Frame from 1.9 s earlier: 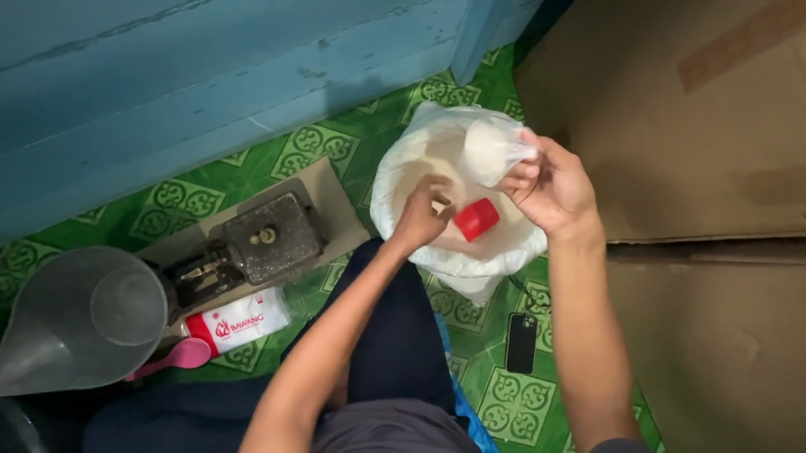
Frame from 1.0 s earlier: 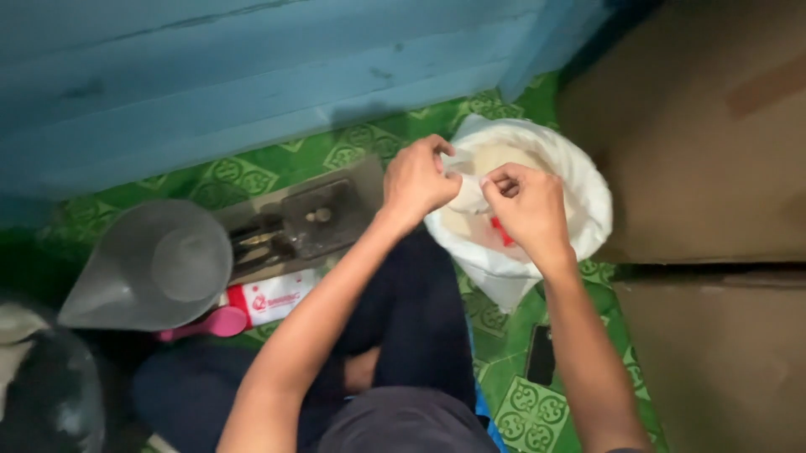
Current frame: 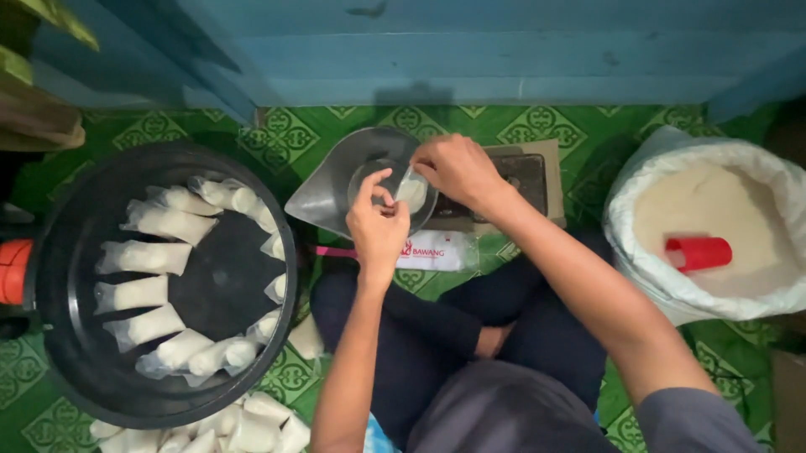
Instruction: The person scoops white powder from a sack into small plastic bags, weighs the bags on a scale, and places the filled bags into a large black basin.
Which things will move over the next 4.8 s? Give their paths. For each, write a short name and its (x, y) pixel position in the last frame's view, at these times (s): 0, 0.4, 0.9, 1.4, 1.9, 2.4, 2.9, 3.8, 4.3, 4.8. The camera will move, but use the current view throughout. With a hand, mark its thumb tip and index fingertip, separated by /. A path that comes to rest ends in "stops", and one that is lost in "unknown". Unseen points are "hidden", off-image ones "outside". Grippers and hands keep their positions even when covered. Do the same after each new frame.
red plastic cup: (699, 253) (699, 253) (699, 253) (699, 253) (699, 253) (699, 253) (699, 253) (704, 245) (733, 227) (695, 200)
left hand: (394, 209)/(391, 174) (409, 209)/(403, 180) (415, 215)/(403, 187) (417, 197)/(393, 168) (414, 185)/(408, 146) (410, 179)/(399, 141) (662, 216)/(667, 184) (700, 202)/(692, 195) (527, 302)/(527, 293) (507, 315)/(507, 306)
right hand: (416, 166)/(414, 166) (422, 173)/(426, 170) (425, 177)/(427, 169) (421, 191)/(441, 153) (443, 189)/(452, 163) (431, 182)/(437, 160) (637, 198)/(627, 184) (695, 254)/(742, 242) (719, 230)/(771, 234) (682, 204)/(726, 204)

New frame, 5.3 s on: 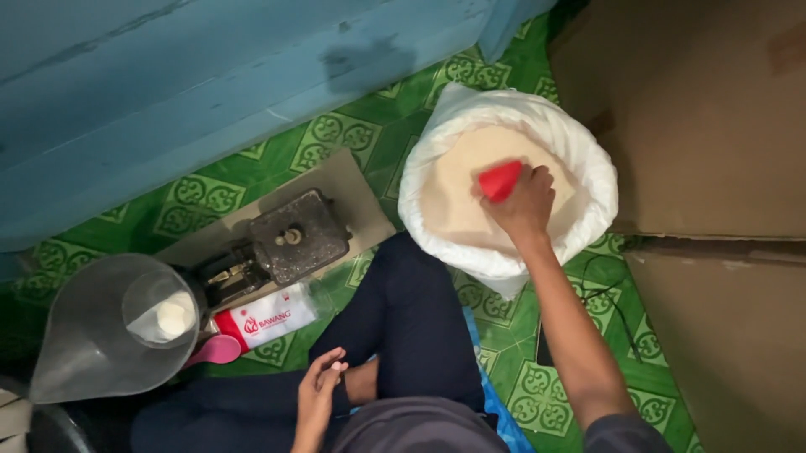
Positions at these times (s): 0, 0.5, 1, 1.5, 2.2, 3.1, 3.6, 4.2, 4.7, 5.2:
red plastic cup: (500, 180) (509, 186) (512, 178) (507, 192) (520, 192) (187, 295) (152, 310) (142, 317) (137, 318) (133, 320)
left hand: (337, 366)/(340, 351) (340, 370)/(342, 355) (341, 371)/(343, 357) (332, 377)/(333, 363) (330, 380)/(330, 365) (218, 417)/(214, 411) (209, 423)/(205, 417) (199, 429)/(200, 422) stops
right hand: (475, 196)/(521, 170) (496, 204)/(529, 183) (493, 195)/(529, 176) (506, 202)/(520, 202) (535, 191)/(541, 188) (158, 332)/(214, 272) (135, 355)/(160, 287) (136, 362)/(146, 298) (135, 361)/(139, 302) (133, 362)/(135, 305)

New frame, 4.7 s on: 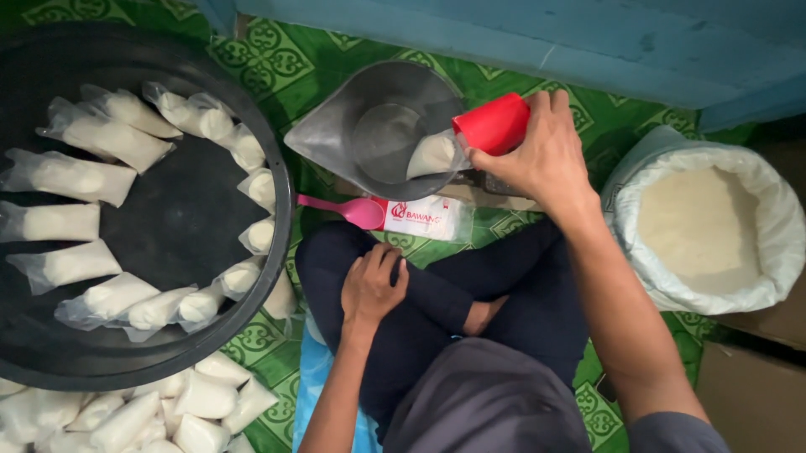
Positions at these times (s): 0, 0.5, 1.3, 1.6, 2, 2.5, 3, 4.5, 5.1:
right hand: (476, 158)/(525, 112) (473, 158)/(526, 111) (473, 159)/(527, 108) (473, 160)/(525, 107) (471, 161)/(524, 109) (470, 160)/(523, 109) (472, 161)/(526, 110) (499, 145)/(549, 109) (474, 163)/(526, 110)

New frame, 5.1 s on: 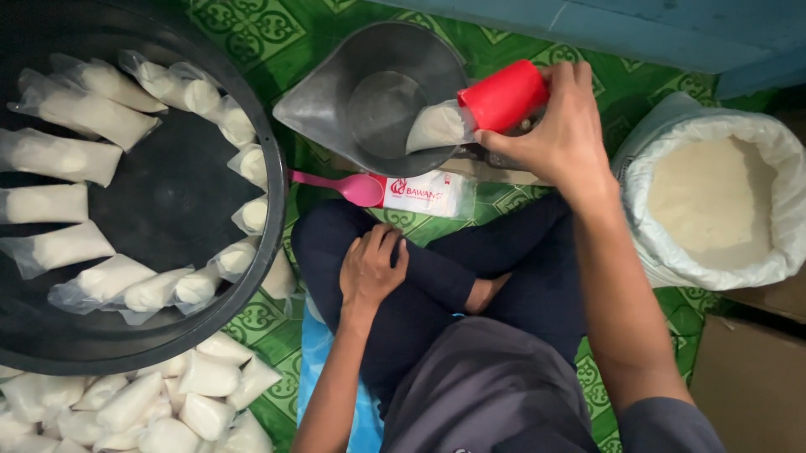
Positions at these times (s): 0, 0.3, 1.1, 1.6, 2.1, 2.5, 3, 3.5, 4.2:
red plastic cup: (504, 97) (496, 94) (494, 97) (518, 103) (524, 103) (501, 99) (492, 98) (502, 95) (600, 140)
right hand: (480, 139)/(537, 78) (475, 139)/(534, 84) (472, 140)/(532, 83) (511, 125)/(554, 101) (516, 130)/(566, 92) (478, 140)/(538, 87) (471, 142)/(526, 86) (490, 126)/(543, 87) (625, 149)/(615, 141)

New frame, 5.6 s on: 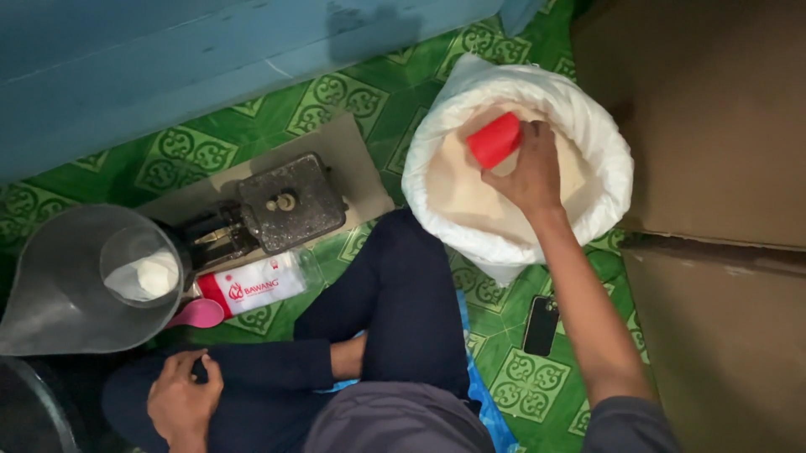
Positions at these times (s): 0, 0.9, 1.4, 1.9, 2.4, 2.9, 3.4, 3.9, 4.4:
red plastic cup: (494, 140) (509, 165) (487, 175) (294, 249) (101, 284) (82, 293) (75, 296) stops
left hand: (202, 361)/(203, 354) (199, 360)/(201, 352) (321, 353)/(317, 351) (352, 344)/(344, 343) stops
right hand: (477, 170)/(515, 131) (525, 166)/(530, 170) (502, 175)/(512, 173) (298, 256)/(322, 230) (104, 323)/(129, 250) (98, 328)/(96, 271) (96, 328)/(82, 276) stops

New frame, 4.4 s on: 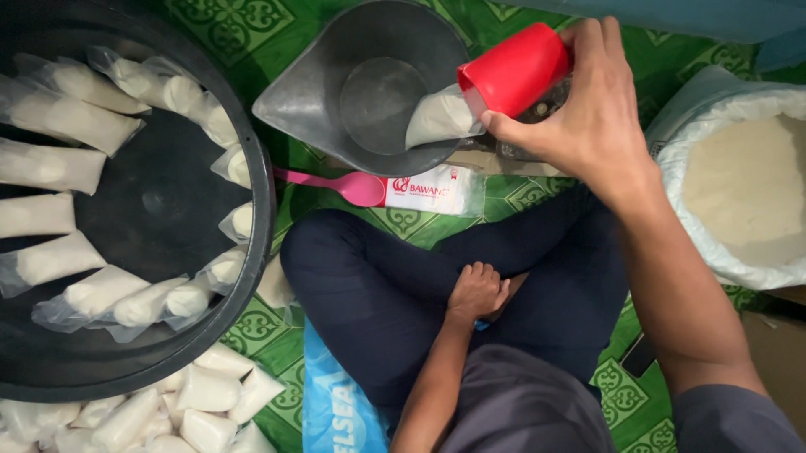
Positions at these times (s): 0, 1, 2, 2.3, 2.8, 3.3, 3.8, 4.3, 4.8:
red plastic cup: (513, 72) (520, 77) (528, 74) (528, 74) (531, 73) (521, 70) (514, 70) (523, 76) (528, 74)
right hand: (488, 121)/(560, 51) (505, 113)/(573, 55) (511, 109)/(579, 53) (511, 109)/(580, 54) (514, 108)/(583, 54) (496, 114)/(570, 54) (487, 114)/(562, 54) (509, 108)/(575, 60) (518, 103)/(577, 59)

